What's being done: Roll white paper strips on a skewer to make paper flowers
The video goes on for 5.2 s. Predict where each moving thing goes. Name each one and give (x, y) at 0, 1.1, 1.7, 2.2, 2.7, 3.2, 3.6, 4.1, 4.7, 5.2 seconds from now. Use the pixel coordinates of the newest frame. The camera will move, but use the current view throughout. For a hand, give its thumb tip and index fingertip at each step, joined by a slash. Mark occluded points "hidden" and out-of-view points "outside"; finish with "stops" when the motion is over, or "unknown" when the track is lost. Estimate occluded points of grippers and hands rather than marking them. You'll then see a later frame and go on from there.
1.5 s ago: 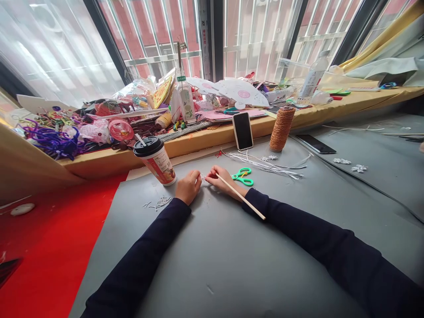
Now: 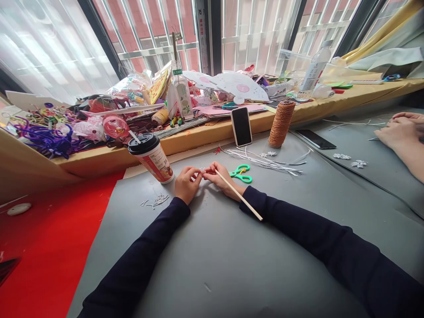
wooden skewer: (238, 195) (229, 204) (231, 204) (220, 218) (232, 200) (237, 196) (235, 201) (231, 208) (238, 204) (227, 214)
small white paper flower: (201, 175) (201, 173) (201, 172) (202, 178) (206, 179) (206, 177) (206, 175) (204, 174) (202, 175) (207, 185)
left hand: (202, 174)/(202, 173) (199, 173)/(198, 173) (199, 171)/(199, 173) (203, 175)/(202, 175) (202, 175)/(202, 176) (203, 175)/(202, 176) (205, 174)/(203, 174) (203, 174)/(203, 172) (201, 176)/(201, 175) (203, 187)/(206, 184)
right hand: (205, 175)/(215, 171) (208, 173)/(214, 171) (208, 173)/(214, 171) (207, 177)/(208, 179) (210, 173)/(215, 171) (210, 172)/(217, 170) (210, 170)/(218, 168) (209, 171)/(216, 171) (207, 174)/(214, 172) (219, 178)/(211, 179)

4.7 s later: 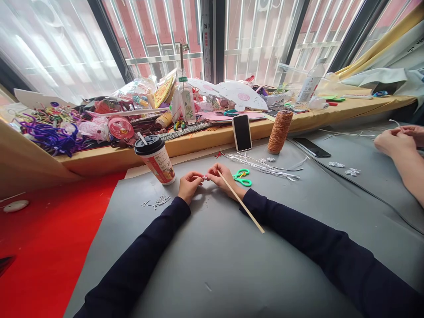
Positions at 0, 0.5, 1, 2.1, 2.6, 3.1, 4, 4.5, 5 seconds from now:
wooden skewer: (242, 203) (233, 222) stops
small white paper flower: (205, 178) (209, 187) stops
left hand: (203, 178)/(203, 177) (205, 189)/(208, 186) (206, 190)/(207, 187) (205, 188)/(207, 185) (204, 188)/(206, 188) stops
right hand: (209, 176)/(217, 175) (221, 180)/(212, 181) (211, 186)/(210, 186) (212, 182)/(211, 183) (210, 188)/(208, 188) stops

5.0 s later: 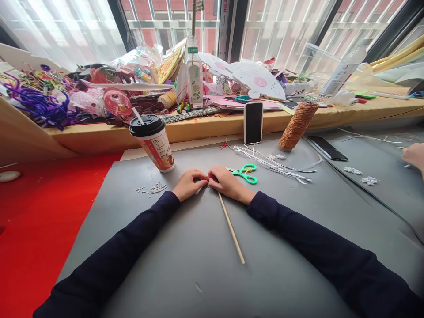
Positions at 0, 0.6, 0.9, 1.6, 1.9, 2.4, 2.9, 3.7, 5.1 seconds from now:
small white paper flower: (209, 182) (209, 179) (210, 177) (207, 174) (206, 173) (207, 173) (269, 144) (270, 150) hidden
left hand: (208, 180)/(209, 181) (206, 177)/(208, 177) (209, 180)/(209, 175) (203, 173)/(204, 174) (203, 171)/(203, 172) (203, 170)/(204, 172) (205, 173)/(206, 175) stops
right hand: (210, 180)/(211, 181) (212, 173)/(211, 175) (212, 172)/(210, 173) (212, 174)/(206, 171) (212, 174)/(209, 172) (212, 172)/(211, 162) (267, 147)/(272, 142) (274, 149)/(274, 147) (260, 148)/(260, 149)

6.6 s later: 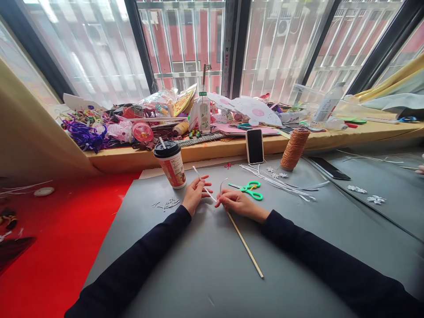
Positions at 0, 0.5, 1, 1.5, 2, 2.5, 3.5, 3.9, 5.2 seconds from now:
white paper strip: (215, 200) (215, 190) (209, 198) (215, 205) (216, 210) (218, 210) (219, 209) (219, 210) (225, 181)
left hand: (205, 181)/(208, 176) (216, 190)/(221, 185) (213, 186)/(215, 195) (218, 192)/(219, 203) (222, 197)/(224, 208) (224, 197)/(225, 207) (223, 195)/(220, 206) (223, 197)/(220, 207) (213, 189)/(205, 189)
right hand: (221, 200)/(216, 208) (220, 197)/(218, 208) (219, 197)/(219, 203) (224, 190)/(222, 191) (225, 188)/(223, 190) (226, 187)/(222, 191) (226, 187)/(220, 190) (227, 186)/(223, 188) (241, 174)/(238, 174)

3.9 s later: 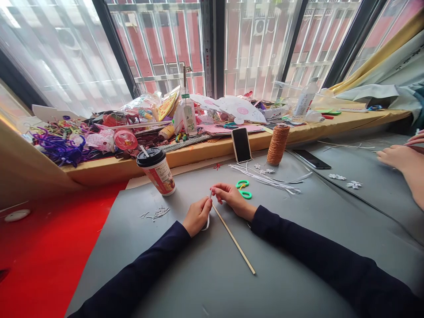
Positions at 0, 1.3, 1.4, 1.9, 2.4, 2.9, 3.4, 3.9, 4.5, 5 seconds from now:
white paper strip: (209, 215) (213, 183) (213, 184) (207, 184) (204, 186) (207, 180) (207, 182) (207, 186) (204, 181) (202, 182)
left hand: (212, 200)/(210, 211) (202, 194)/(194, 194) (201, 193)/(191, 194) (192, 188)/(183, 193) (194, 181)/(195, 180) (205, 163)/(210, 162) (202, 161)/(208, 166) (203, 162)/(204, 169) (197, 163)/(200, 163) (197, 164)/(199, 164)
right hand: (214, 190)/(211, 191) (229, 175)/(226, 175) (228, 175)/(226, 175) (224, 179)/(222, 181) (216, 187)/(215, 190) (214, 192)/(214, 198) (215, 192)/(209, 197) (210, 194)/(214, 205) (212, 193)/(212, 203) (208, 198)/(209, 208)

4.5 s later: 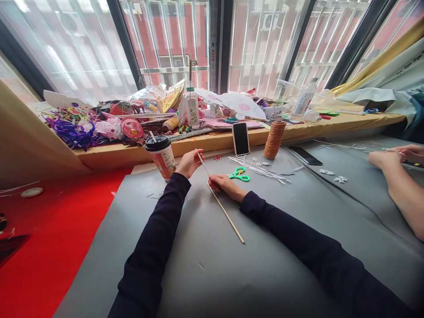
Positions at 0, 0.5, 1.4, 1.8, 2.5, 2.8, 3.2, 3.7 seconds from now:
white paper strip: (205, 167) (202, 168) (206, 164) (204, 164) (225, 163) (219, 172) (215, 188) (218, 192)
left hand: (199, 151)/(202, 151) (198, 152)/(200, 152) (199, 148)/(204, 147) (196, 147)/(200, 146) (214, 153)/(219, 151) (216, 155)/(221, 154) (210, 170)/(215, 169) (206, 177)/(210, 174)
right hand: (211, 177)/(211, 186) (208, 180)/(208, 190) (214, 177)/(210, 186) (215, 175)/(209, 179) (225, 164)/(222, 159) (223, 168)/(219, 164) (218, 182)/(213, 181) (216, 187)/(209, 184)

